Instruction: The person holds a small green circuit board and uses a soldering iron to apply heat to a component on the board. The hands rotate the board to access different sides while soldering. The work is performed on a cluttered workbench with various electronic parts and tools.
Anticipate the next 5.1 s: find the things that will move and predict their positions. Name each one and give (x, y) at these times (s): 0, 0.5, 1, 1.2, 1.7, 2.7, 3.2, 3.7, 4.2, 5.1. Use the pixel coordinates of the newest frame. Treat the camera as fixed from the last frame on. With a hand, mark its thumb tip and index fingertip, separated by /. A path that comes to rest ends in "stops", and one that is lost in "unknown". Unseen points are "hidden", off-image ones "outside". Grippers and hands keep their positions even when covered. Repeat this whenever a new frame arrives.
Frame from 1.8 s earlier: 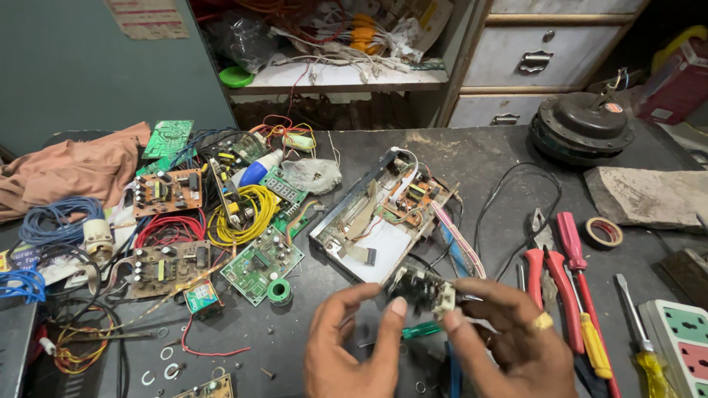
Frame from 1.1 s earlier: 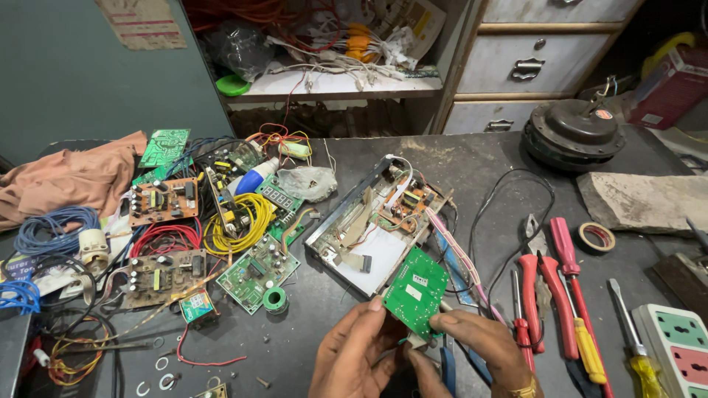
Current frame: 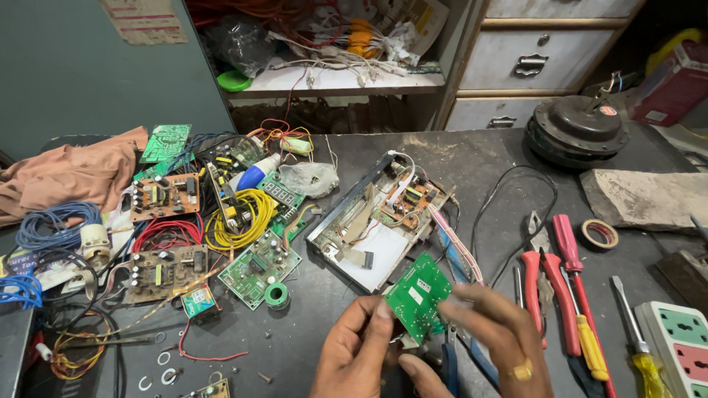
small green circuit board: (418, 296) (416, 299) (412, 305) (411, 305) (410, 304) (365, 345) (291, 367) (291, 356) (304, 351) (375, 339)
red-handled soldering iron: hidden hidden hidden hidden hidden (663, 270) (663, 270) (549, 257) (587, 265) (486, 341)
left hand: (386, 308)/(402, 307) (413, 325)/(409, 305) (371, 300)/(370, 287) (368, 297)/(371, 286) (364, 296)/(376, 287) (353, 320)/(349, 309) (273, 352)/(273, 346) (271, 340)/(270, 334) (288, 334)/(289, 332) (343, 316)/(353, 310)
right hand: (413, 357)/(451, 308) (450, 333)/(439, 304) (472, 319)/(441, 306) (470, 319)/(440, 310) (475, 316)/(445, 309) (362, 372)/(378, 355) (422, 298)/(426, 289) (585, 276)/(567, 272) (611, 265)/(601, 252) (504, 332)/(500, 334)

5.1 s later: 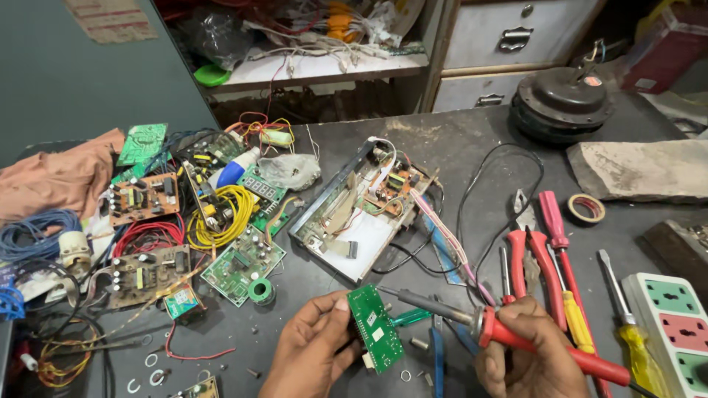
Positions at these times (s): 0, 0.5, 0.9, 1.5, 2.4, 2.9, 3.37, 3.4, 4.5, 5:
small green circuit board: (375, 327) (385, 330) stops
red-handled soldering iron: (493, 328) (486, 338) (484, 337) (476, 343) (466, 348) (467, 345) (473, 346) (473, 346) (463, 348) (469, 356)
right hand: (513, 316)/(508, 317) (489, 349)/(493, 322) (486, 347)/(494, 321) (490, 328)/(501, 349) (486, 334)/(494, 353) (492, 334)/(503, 341) (494, 332)/(507, 343) (494, 333)/(507, 341) (486, 335)/(496, 353) (492, 341)/(501, 359)

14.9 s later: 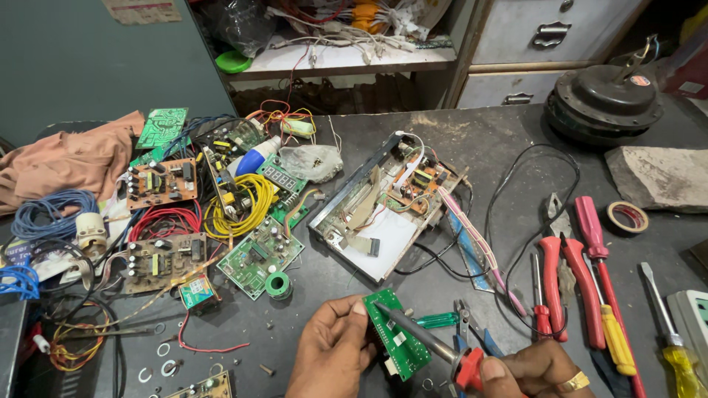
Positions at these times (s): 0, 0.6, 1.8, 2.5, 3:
red-handled soldering iron: (469, 368) (465, 366) (473, 364) (533, 326) (531, 314)
left hand: (361, 306)/(369, 307) (359, 304)/(367, 304) (357, 305)/(367, 302) (390, 299)/(388, 290) (239, 310)/(226, 298)
right hand: (492, 358)/(506, 370) (492, 357)/(506, 370) (497, 355)/(507, 366) (561, 322)/(570, 311) (539, 321)/(578, 302)

